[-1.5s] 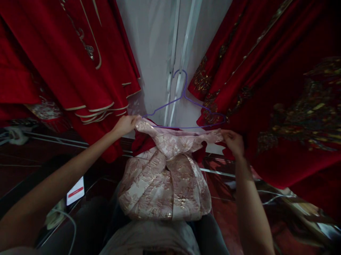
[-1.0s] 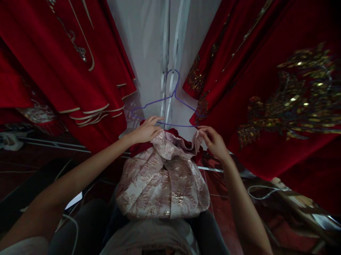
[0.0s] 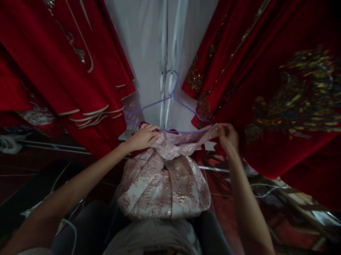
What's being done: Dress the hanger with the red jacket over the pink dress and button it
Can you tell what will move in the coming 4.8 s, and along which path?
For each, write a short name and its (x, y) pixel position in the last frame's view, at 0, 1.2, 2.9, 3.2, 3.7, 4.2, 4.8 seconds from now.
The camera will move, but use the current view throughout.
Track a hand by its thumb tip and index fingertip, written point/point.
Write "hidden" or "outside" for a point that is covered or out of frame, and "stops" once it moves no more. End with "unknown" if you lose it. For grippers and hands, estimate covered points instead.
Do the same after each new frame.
red jacket: (139, 152) (139, 152) (140, 143) (138, 137) (138, 131) (144, 126) (159, 120)
left hand: (159, 137)/(160, 139) (127, 122)/(130, 123) (139, 136)/(136, 135) (137, 112)/(135, 111) (152, 118)/(146, 116) (149, 120)/(146, 119) (151, 121)/(151, 120)
right hand: (220, 126)/(218, 126) (204, 112)/(202, 114) (201, 113)/(201, 116) (201, 113)/(201, 117) (185, 121)/(188, 127) (171, 127)/(173, 127) (218, 112)/(216, 108)

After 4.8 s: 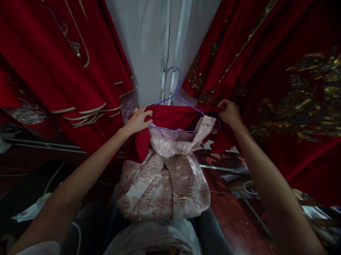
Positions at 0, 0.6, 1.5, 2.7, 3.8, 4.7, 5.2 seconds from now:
red jacket: (163, 120) (166, 122) (167, 126) (165, 130) stops
left hand: (151, 121)/(151, 119) (151, 121)/(152, 119) (156, 129)/(155, 130) (159, 135)/(157, 132) (164, 134)/(163, 131) (164, 135)/(165, 131) (168, 137)/(169, 135)
right hand: (219, 112)/(218, 108) (211, 132)/(216, 119) (172, 129)/(174, 130) (172, 135)/(173, 128) (166, 133)/(167, 131) (165, 134)/(169, 130) (170, 132)/(173, 131)

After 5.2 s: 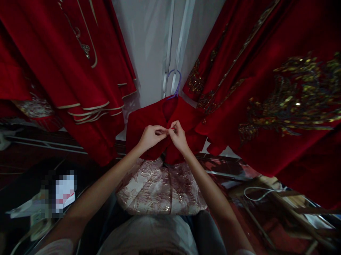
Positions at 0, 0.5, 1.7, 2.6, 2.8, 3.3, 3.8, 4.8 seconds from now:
left hand: (168, 134)/(168, 133) (167, 133)/(168, 130) (150, 139)/(148, 137) (145, 137)/(145, 135) (147, 138)/(146, 134) (147, 140)/(147, 136) (147, 138)/(147, 134) (156, 151)/(156, 149)
right hand: (169, 130)/(172, 129) (178, 147)/(181, 141) (183, 147)/(184, 141) (150, 137)/(149, 136) (151, 138)/(149, 136) (150, 137)/(150, 136) (151, 136)/(150, 134) (161, 155)/(163, 149)

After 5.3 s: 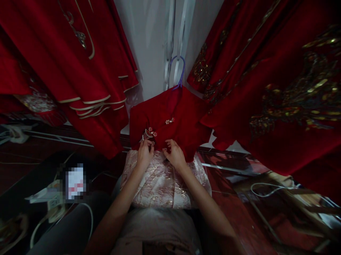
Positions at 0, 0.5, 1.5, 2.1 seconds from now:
right hand: (165, 149)/(165, 143) (163, 152)/(162, 151) (160, 143)/(158, 141) (158, 144)/(157, 141)

